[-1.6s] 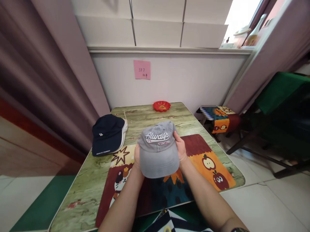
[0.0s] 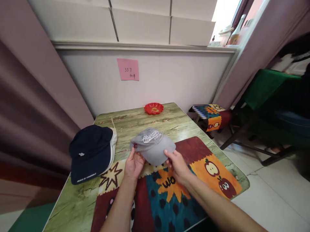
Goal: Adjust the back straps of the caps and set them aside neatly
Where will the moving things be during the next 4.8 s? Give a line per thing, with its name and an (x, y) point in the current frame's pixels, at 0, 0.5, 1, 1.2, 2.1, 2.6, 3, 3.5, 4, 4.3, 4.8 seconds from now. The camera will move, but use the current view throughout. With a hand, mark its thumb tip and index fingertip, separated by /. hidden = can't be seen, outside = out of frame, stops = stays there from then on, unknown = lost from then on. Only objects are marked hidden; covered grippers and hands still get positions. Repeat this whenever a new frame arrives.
gray baseball cap with 'Always' lettering: (152, 144) (179, 115) (181, 124) stops
left hand: (135, 148)/(140, 142) (137, 148)/(143, 143) (137, 149)/(142, 144) (137, 149)/(142, 144) (138, 150)/(142, 144) (138, 150)/(142, 146) (138, 151)/(142, 148) (125, 140)/(124, 139) (85, 140)/(79, 143) (80, 140)/(77, 143) (73, 136)/(70, 140)
right hand: (164, 149)/(166, 153) (187, 123)/(188, 126) (193, 131)/(192, 132) (191, 133)/(193, 135) (190, 132)/(193, 133) (194, 133)/(194, 135) (168, 132)/(168, 137) (157, 137)/(157, 140) stops

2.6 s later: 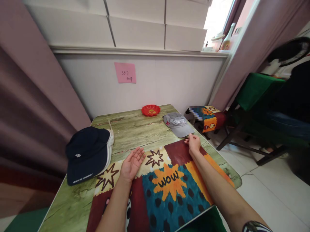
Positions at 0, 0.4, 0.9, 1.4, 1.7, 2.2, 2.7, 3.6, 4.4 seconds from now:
navy baseball cap: (88, 153) (88, 153) (88, 153) (91, 153) (89, 154) (85, 152) (106, 141) (151, 143) (146, 146)
left hand: (135, 152)/(139, 147) (135, 152)/(139, 149) (122, 141)/(121, 140) (82, 142)/(77, 145) (77, 142)/(75, 145) (71, 138)/(68, 142) (97, 126)/(93, 130) (130, 141)/(143, 140) (128, 139)/(136, 132)
right hand: (189, 134)/(190, 136) (164, 134)/(164, 138) (153, 138)/(154, 142) (153, 139)/(153, 142) (153, 138)/(153, 142) (153, 139)/(153, 142) (148, 139)/(146, 141) (164, 127)/(151, 128) (161, 128)/(151, 127)

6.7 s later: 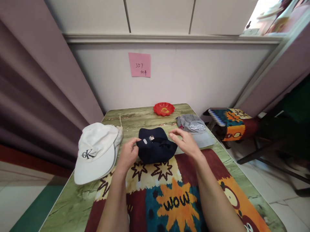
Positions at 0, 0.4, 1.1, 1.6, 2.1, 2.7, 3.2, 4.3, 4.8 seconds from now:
left hand: (136, 147)/(144, 142) (152, 146)/(149, 144) (151, 143)/(152, 142) (155, 145)/(156, 141) (154, 141)/(155, 137) (152, 139)/(149, 139) (151, 139)/(149, 139) (153, 140)/(152, 142) (155, 141)/(154, 142)
right hand: (170, 135)/(168, 135) (158, 146)/(162, 144) (161, 136)/(161, 139) (156, 141)/(158, 143) (157, 138)/(156, 141) (163, 134)/(159, 136) (162, 138)/(160, 141) (159, 142)/(159, 146) (160, 142)/(158, 146)

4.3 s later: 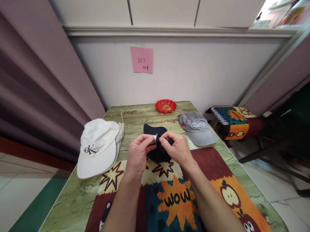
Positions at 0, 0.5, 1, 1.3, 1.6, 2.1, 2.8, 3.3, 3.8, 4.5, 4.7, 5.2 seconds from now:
right hand: (161, 139)/(161, 143) (161, 139)/(160, 143) (162, 138)/(162, 139) (162, 139)/(161, 141) (164, 137)/(163, 140) (161, 138)/(160, 141) (164, 137)/(162, 141) (157, 142)/(159, 139) (158, 144)/(157, 138) (167, 145)/(161, 139) (158, 144)/(158, 144) (158, 142)/(158, 142)

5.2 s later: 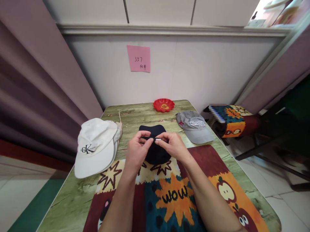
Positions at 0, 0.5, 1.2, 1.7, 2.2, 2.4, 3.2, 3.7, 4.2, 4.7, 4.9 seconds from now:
navy baseball cap: (155, 146) (155, 147) (154, 144) (154, 145) (154, 145) (155, 147) (153, 148) (155, 145) (156, 144) (154, 153) (154, 152)
left hand: (153, 139)/(151, 135) (155, 143)/(154, 141) (150, 142)/(149, 146) (142, 140)/(145, 141) (133, 149)/(141, 140) (141, 148)/(144, 145) (118, 134)/(140, 125) (134, 132)/(149, 126) (131, 134)/(146, 125) (123, 137)/(136, 125) (122, 137)/(137, 125)
right hand: (156, 141)/(155, 141) (155, 142)/(155, 142) (161, 141)/(160, 142) (166, 136)/(163, 139) (179, 143)/(166, 136) (173, 142)/(165, 143) (170, 127)/(164, 128) (179, 124)/(160, 126) (174, 126)/(160, 125) (169, 129)/(159, 128) (171, 128)/(160, 126)

